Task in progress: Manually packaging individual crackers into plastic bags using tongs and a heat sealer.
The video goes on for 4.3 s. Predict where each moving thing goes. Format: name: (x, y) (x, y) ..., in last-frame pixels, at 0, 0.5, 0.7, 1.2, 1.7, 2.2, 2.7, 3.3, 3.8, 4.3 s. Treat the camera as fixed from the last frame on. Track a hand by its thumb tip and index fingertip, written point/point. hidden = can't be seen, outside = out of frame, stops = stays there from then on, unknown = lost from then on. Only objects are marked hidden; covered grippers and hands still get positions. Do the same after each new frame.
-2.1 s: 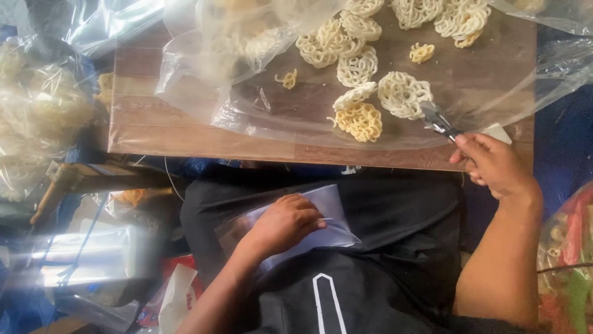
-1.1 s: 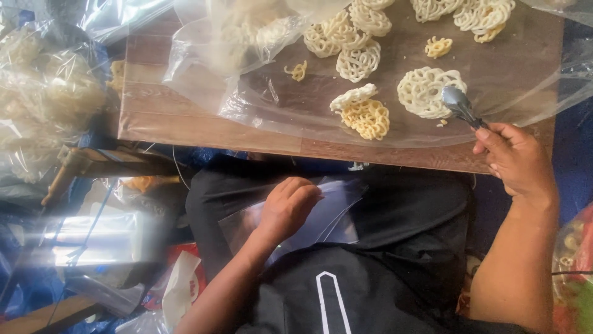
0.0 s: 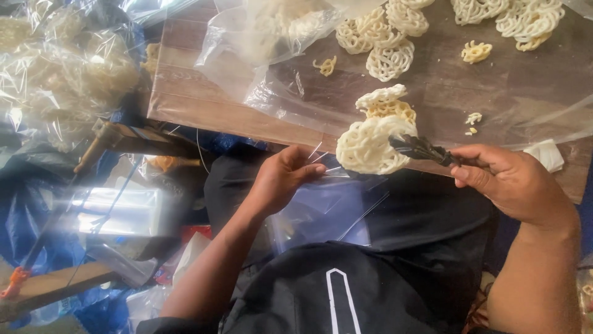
metal tongs: (431, 153) (405, 167) (400, 172) (353, 211) (453, 108) (450, 106) (401, 179) (425, 181) (490, 119) hidden
round white cracker: (373, 146) (353, 166) (349, 173) (318, 217) (293, 195) (303, 168) (307, 184) (307, 221) (304, 208) (233, 207)
broken white cracker: (381, 95) (381, 95) (381, 95) (381, 95) (381, 95) (396, 71) (339, 179) (321, 200) (306, 176) (223, 177)
small clear plastic bag: (332, 178) (326, 181) (324, 184) (319, 211) (296, 192) (306, 165) (319, 182) (319, 208) (305, 191) (228, 193)
left hand: (323, 170)/(323, 163) (310, 165)/(319, 176) (297, 163)/(316, 173) (311, 226)/(321, 182) (288, 219)/(296, 194) (298, 192)/(296, 166) (296, 203)/(303, 166) (305, 230)/(314, 187) (283, 166)/(296, 162) (178, 189)/(189, 175)
right hand: (460, 175)/(452, 156) (435, 185)/(429, 161) (431, 188)/(421, 166) (390, 224)/(378, 204) (476, 121)/(481, 85) (467, 126)/(478, 97) (430, 194)/(415, 164) (460, 205)/(446, 165) (363, 174)/(370, 143) (226, 140)/(224, 143)

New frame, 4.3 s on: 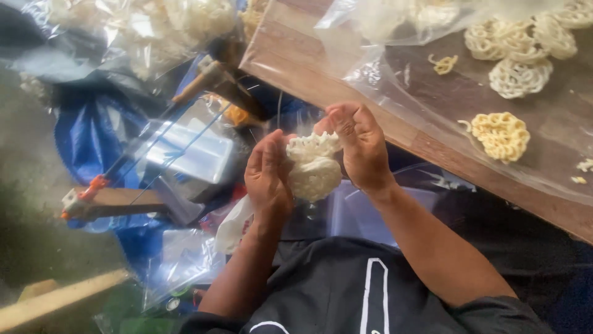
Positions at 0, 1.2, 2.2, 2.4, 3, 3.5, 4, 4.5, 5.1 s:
metal tongs: hidden hidden hidden hidden hidden outside outside (560, 182) (532, 162)
round white cracker: (314, 178) (207, 176) (205, 177) (205, 176) (280, 235) hidden hidden hidden hidden
broken white cracker: (312, 146) (195, 155) (193, 152) (193, 151) (275, 200) hidden hidden hidden hidden
small clear plastic bag: (313, 162) (197, 165) (199, 165) (199, 163) (281, 219) hidden hidden hidden hidden
round yellow cracker: (499, 136) (499, 136) (499, 136) (499, 136) (499, 136) (499, 136) (499, 136) (499, 136) (519, 132)
small clear plastic bag: hidden hidden hidden hidden hidden hidden (424, 214) (434, 236) (429, 236)
left hand: (267, 143)/(278, 134) (164, 179)/(161, 173) (150, 174)/(144, 179) (150, 173)/(145, 178) (275, 231)/(279, 209) (387, 192)/(380, 163) (410, 201)/(413, 195) (417, 263)/(416, 259) (397, 257)/(408, 252)
right hand: (335, 109)/(327, 113) (207, 129)/(201, 128) (195, 116)/(214, 113) (195, 115)/(215, 113) (283, 143)/(285, 128) outside outside outside/(581, 193) (553, 184)/(560, 169)

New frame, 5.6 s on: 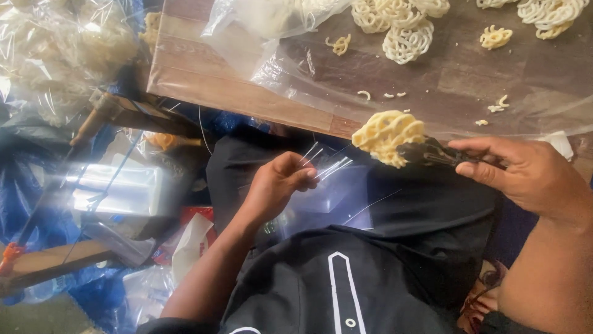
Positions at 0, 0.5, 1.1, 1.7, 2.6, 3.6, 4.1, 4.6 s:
metal tongs: (443, 154) (419, 181) (457, 111) outside (551, 24) (471, 94) (401, 154) (448, 111)
round yellow cracker: (387, 136) (362, 176) (311, 205) (298, 203) (294, 195) (333, 168) (326, 183) (319, 201)
small clear plastic bag: (329, 174) (337, 184) (321, 202) (313, 201) (311, 192) (342, 164) (338, 175) (335, 195)
small yellow cracker chunk: (496, 37) (496, 37) (496, 37) (496, 37) (496, 37) (496, 37) (496, 37) (399, 98)
broken yellow cracker strip: hidden hidden hidden hidden hidden (408, 109) (351, 164) (350, 181)
round white cracker: (552, 9) (552, 9) (552, 9) outside (472, 7) stops
left hand: (314, 172)/(313, 172) (316, 190)/(311, 178) (295, 179)/(305, 179) (295, 205)/(303, 186) (288, 194)/(295, 175) (324, 191)/(326, 149) (322, 199)/(326, 156) (312, 207)/(319, 168)
right hand: (465, 174)/(457, 148) (444, 197)/(431, 174) (489, 138)/(479, 108) (580, 5)/outside (568, 28)/(561, 35) (497, 124)/(490, 92) (426, 176)/(416, 145) (454, 127)/(469, 98)

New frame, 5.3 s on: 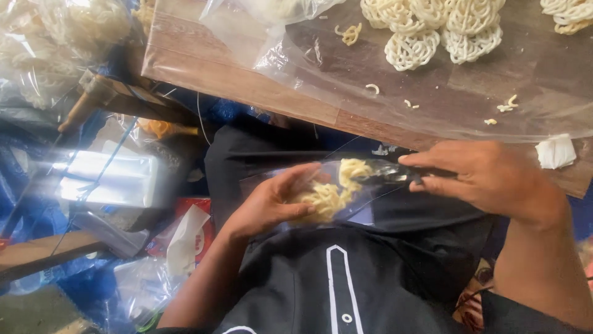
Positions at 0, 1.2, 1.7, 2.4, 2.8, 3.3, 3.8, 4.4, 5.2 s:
metal tongs: (394, 173) (373, 44) (391, 134) (413, 145) (417, 144) (412, 145) (394, 166) (526, 51) (555, 11)
round yellow cracker: (320, 201) (288, 163) (314, 152) (330, 159) (333, 159) (334, 160) (354, 181) (326, 176) (326, 174)
small clear plastic bag: (329, 192) (301, 151) (330, 143) (345, 149) (349, 152) (352, 151) (361, 171) (324, 158) (326, 160)
curly yellow cracker fragment: (349, 34) (353, 32) (348, 127) hidden hidden hidden hidden hidden hidden
left hand: (309, 212)/(319, 166) (294, 185)/(283, 152) (306, 179)/(306, 137) (321, 184)/(322, 144) (320, 185)/(321, 148) (323, 183)/(328, 140) (347, 200)/(354, 164) (319, 183)/(302, 125) (319, 193)/(311, 138)
right hand: (425, 186)/(404, 162) (379, 62)/(385, 33) (411, 152)/(399, 113) (427, 173)/(415, 138) (437, 169)/(426, 140) (432, 171)/(427, 135) (415, 188)/(400, 150) (533, 69)/(520, 64) (572, 38)/(560, 40)

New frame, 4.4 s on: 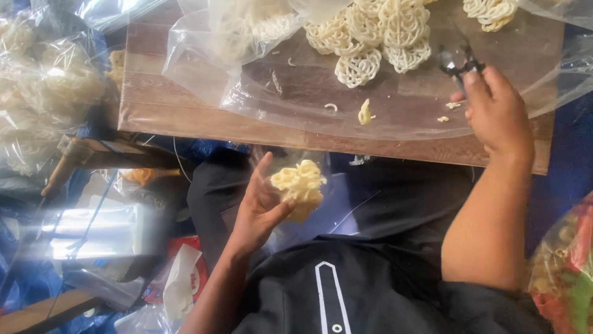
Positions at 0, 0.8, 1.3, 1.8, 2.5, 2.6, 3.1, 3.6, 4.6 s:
metal tongs: (461, 63) (484, 24) (462, 152) (410, 211) (401, 101) (390, 111) stops
round yellow cracker: (300, 199) (300, 197) (306, 200) (288, 236) (269, 216) (264, 212) (196, 229) (145, 249) (120, 255)
small clear plastic bag: (296, 183) (299, 184) (316, 186) (312, 218) (273, 196) (266, 195) (188, 217) (134, 241) (107, 251)
curved yellow cracker piece: hidden (450, 4) (382, 136) (336, 219) (275, 194) (270, 192) (187, 213) (127, 236) (106, 245)
left hand: (294, 207)/(273, 155) (295, 216)/(283, 165) (302, 213)/(299, 165) (286, 233)/(295, 184) (255, 203)/(262, 179) (249, 201)/(256, 180) (153, 209)/(164, 201) (78, 264)/(92, 249) (72, 279)/(71, 274)
right hand: (470, 78)/(461, 74) (503, 45)/(495, 47) (497, 169)/(479, 142) (463, 221)/(424, 200) (410, 122)/(417, 86) (348, 161)/(346, 119) (181, 186)/(186, 187) (108, 191)/(120, 194) (102, 210)/(96, 211)

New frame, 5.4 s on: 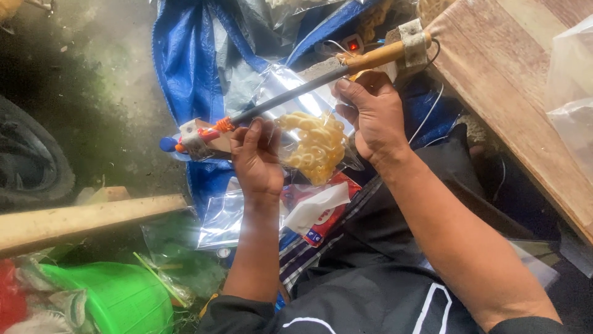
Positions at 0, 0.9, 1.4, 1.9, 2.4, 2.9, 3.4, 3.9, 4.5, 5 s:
round yellow cracker: (316, 157) (410, 254) hidden hidden hidden hidden hidden hidden hidden hidden
small clear plastic bag: (310, 141) (402, 238) hidden hidden hidden hidden hidden hidden hidden hidden
curved yellow cracker piece: (311, 126) (402, 218) hidden hidden hidden hidden hidden hidden hidden hidden
small clear plastic bag: hidden hidden hidden hidden (555, 305) (551, 309) (551, 330) (552, 314) (587, 324) (582, 290)
left hand: (252, 126)/(244, 128) (393, 239)/(397, 205) (535, 249)/(540, 214) (506, 262)/(520, 251) (520, 291)/(547, 288) (539, 299)/(541, 286) (542, 316)/(535, 303) (540, 294)/(532, 284) (578, 298)/(551, 296) (563, 267)/(551, 260)
right hand: (338, 78)/(357, 79) (466, 187)/(480, 167) outside outside outside outside outside outside outside outside

